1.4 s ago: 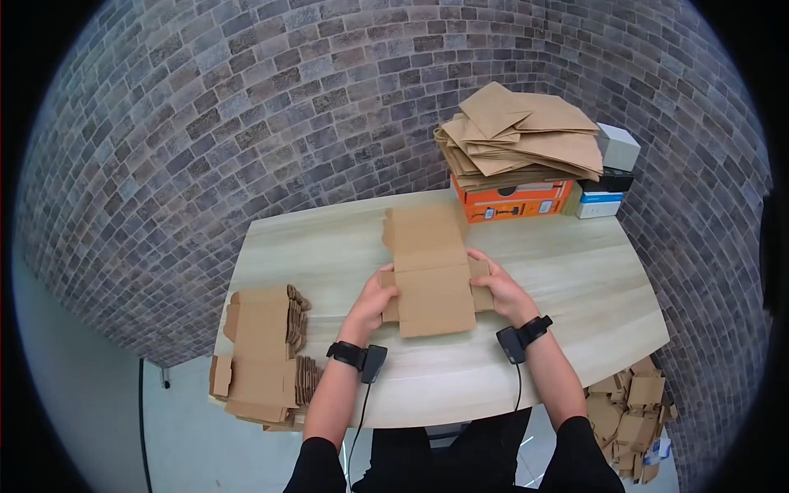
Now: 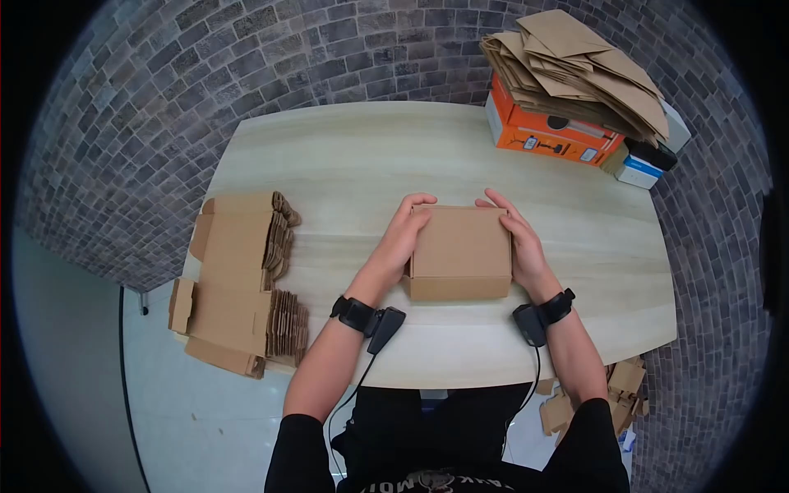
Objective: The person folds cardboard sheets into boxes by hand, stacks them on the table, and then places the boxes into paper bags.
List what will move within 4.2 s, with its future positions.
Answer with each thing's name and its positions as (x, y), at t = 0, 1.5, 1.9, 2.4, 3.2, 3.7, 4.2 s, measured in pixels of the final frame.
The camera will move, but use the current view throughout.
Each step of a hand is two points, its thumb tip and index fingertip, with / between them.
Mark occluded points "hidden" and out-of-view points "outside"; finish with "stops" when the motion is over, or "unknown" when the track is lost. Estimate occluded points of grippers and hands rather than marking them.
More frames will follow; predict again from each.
brown folding cardboard box: (460, 250) (472, 235) (487, 227) (473, 220) (476, 226) stops
left hand: (426, 211)/(436, 202) (423, 200)/(434, 186) (457, 259)/(443, 183) (437, 218)/(428, 190) (445, 233)/(444, 195) (434, 208)/(434, 200) (448, 220)/(436, 191)
right hand: (505, 213)/(486, 194) (498, 230)/(504, 187) (533, 205)/(508, 192) (509, 217)/(505, 188) (505, 219)/(502, 192) (499, 244)/(506, 188) (513, 217)/(511, 193)

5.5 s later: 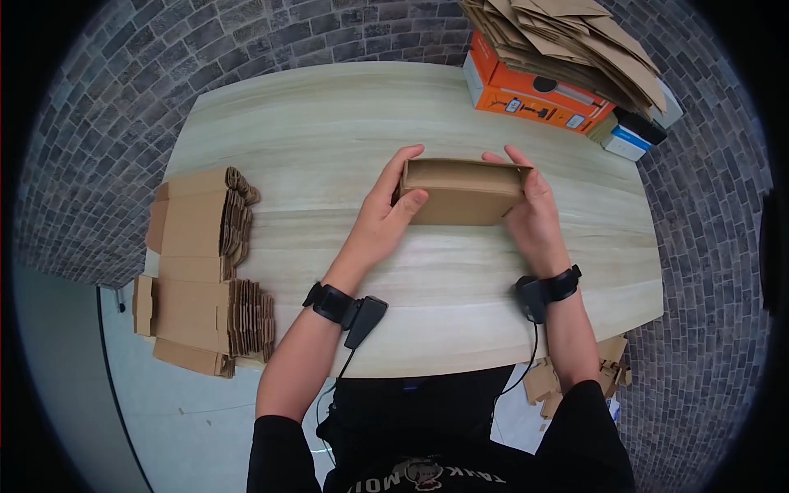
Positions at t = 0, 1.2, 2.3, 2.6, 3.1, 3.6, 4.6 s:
left hand: (430, 191)/(419, 149) (439, 195)/(427, 153) (436, 196)/(427, 156) (437, 198)/(428, 158) (439, 199)/(428, 160) (445, 209)/(438, 167) (440, 208)/(439, 165)
right hand: (539, 167)/(503, 146) (529, 170)/(514, 146) (533, 171)/(523, 152) (534, 173)/(529, 157) (532, 174)/(529, 163) (539, 169)/(543, 179) (538, 167)/(526, 157)

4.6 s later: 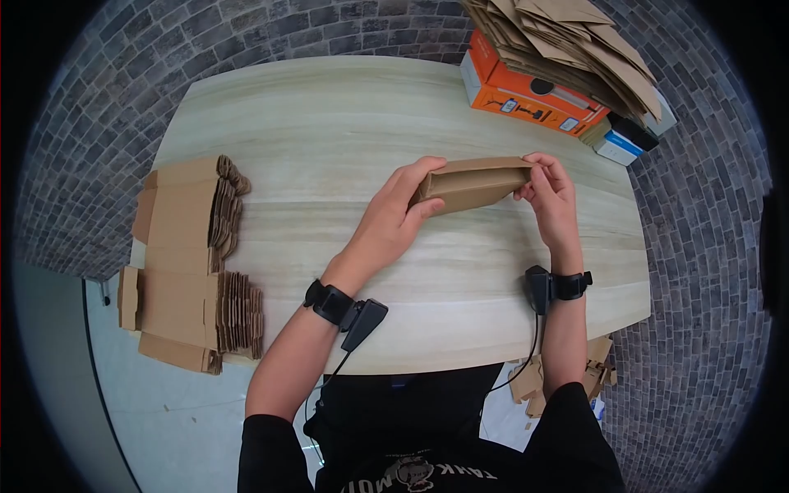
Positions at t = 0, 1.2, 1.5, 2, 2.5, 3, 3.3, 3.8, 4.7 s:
brown folding cardboard box: (473, 185) (468, 186) (463, 184) (466, 163) (349, 121) (298, 96) stops
left hand: (437, 203)/(437, 160) (431, 215)/(446, 172) (427, 218)/(439, 168) (414, 185)/(387, 131) (334, 145)/(311, 148) (379, 208)/(386, 196) (123, 301)/(126, 288) (135, 305)/(126, 296) (142, 295)/(135, 295)
right hand: (535, 166)/(523, 156) (526, 177)/(520, 167) (511, 186)/(512, 150) (512, 187)/(524, 158) (496, 193)/(503, 156) (492, 189)/(488, 180) (491, 187)/(484, 183) stops

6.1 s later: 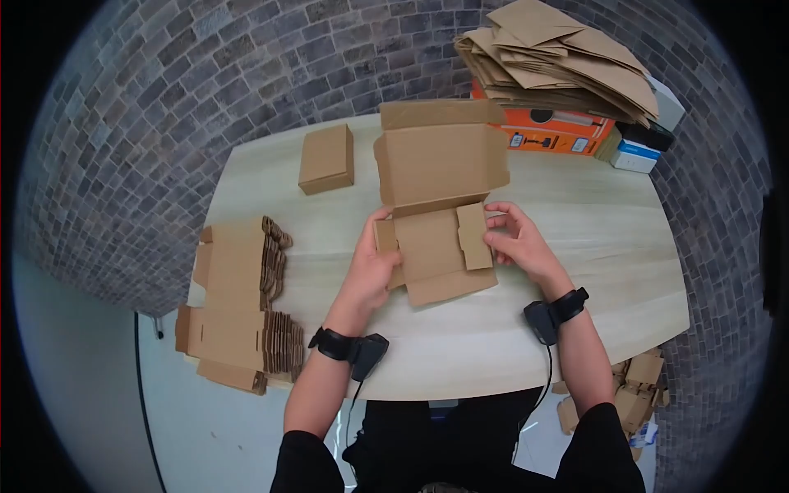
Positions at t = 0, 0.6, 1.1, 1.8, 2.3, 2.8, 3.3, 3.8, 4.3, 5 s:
brown folding cardboard box: (438, 207) (451, 255) (457, 255) (456, 265) (441, 252) (434, 256) (456, 240) stops
left hand: (403, 257)/(395, 207) (389, 260)/(388, 214) (392, 249)/(385, 225) (421, 257)/(403, 210) (391, 239)/(394, 205) (380, 229)/(392, 208) (369, 234)/(399, 205) (443, 269)/(400, 203) (430, 252)/(407, 208) (426, 254)/(421, 225)
right hand: (487, 233)/(487, 213) (498, 228)/(485, 204) (491, 233)/(485, 193) (494, 226)/(481, 203) (489, 247)/(479, 196) (484, 290)/(469, 207) (484, 242)/(483, 190) (498, 219)/(481, 203) (504, 216)/(496, 183) (506, 219)/(495, 209)

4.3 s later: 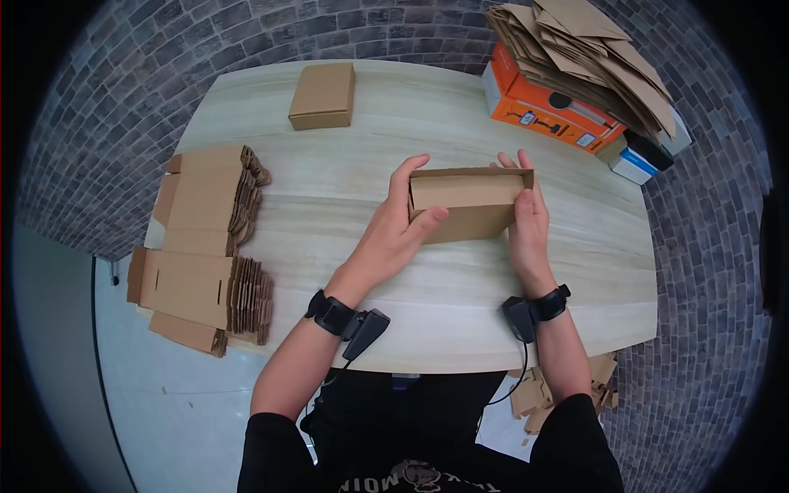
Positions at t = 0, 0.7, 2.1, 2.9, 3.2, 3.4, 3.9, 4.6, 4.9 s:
brown folding cardboard box: (469, 205) (464, 205) (333, 80) (326, 82) stops
brown folding cardboard box: (197, 245) (197, 245) (197, 245) (197, 245) (197, 245) (197, 245) (196, 252) (367, 151) (443, 204)
left hand: (448, 208)/(422, 157) (435, 211)/(434, 178) (333, 111)/(337, 86) (127, 271)/(129, 266) (136, 278)/(139, 275) (144, 277)/(145, 275) (154, 272)/(147, 265) (245, 198)/(225, 124) (399, 200)/(404, 155)
right hand: (530, 186)/(518, 152) (525, 191)/(514, 178) (539, 178)/(514, 169) (529, 178)/(506, 170) (530, 178)/(508, 169) (531, 179)/(509, 169) (532, 178)/(508, 169) (515, 193)/(497, 183) (517, 202)/(493, 187)

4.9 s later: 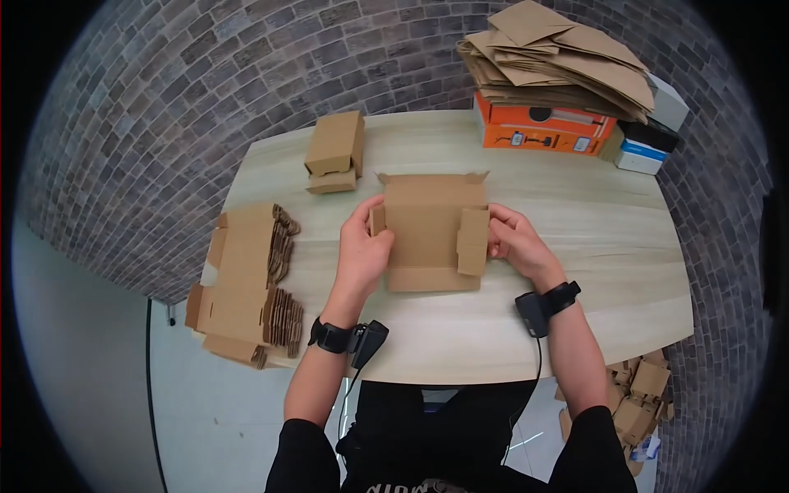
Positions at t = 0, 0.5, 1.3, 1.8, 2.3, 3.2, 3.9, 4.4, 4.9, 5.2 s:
brown folding cardboard box: (433, 233) (439, 205) (460, 246) (458, 258) (444, 248) (460, 222) (464, 214) (468, 216) stops
left hand: (388, 233)/(388, 197) (404, 242)/(400, 197) (395, 238)/(401, 211) (399, 219)/(411, 205) (389, 215)/(394, 195) (389, 210)/(411, 206) (425, 239)/(387, 187) (426, 242)/(395, 184) (429, 244)/(407, 199) (429, 242)/(410, 201)
right hand: (492, 219)/(473, 211) (479, 224)/(473, 211) (504, 213)/(485, 195) (486, 212)/(472, 194) (485, 214)/(478, 192) (475, 217)/(474, 187) (489, 209)/(471, 208) (495, 208)/(487, 191) stops

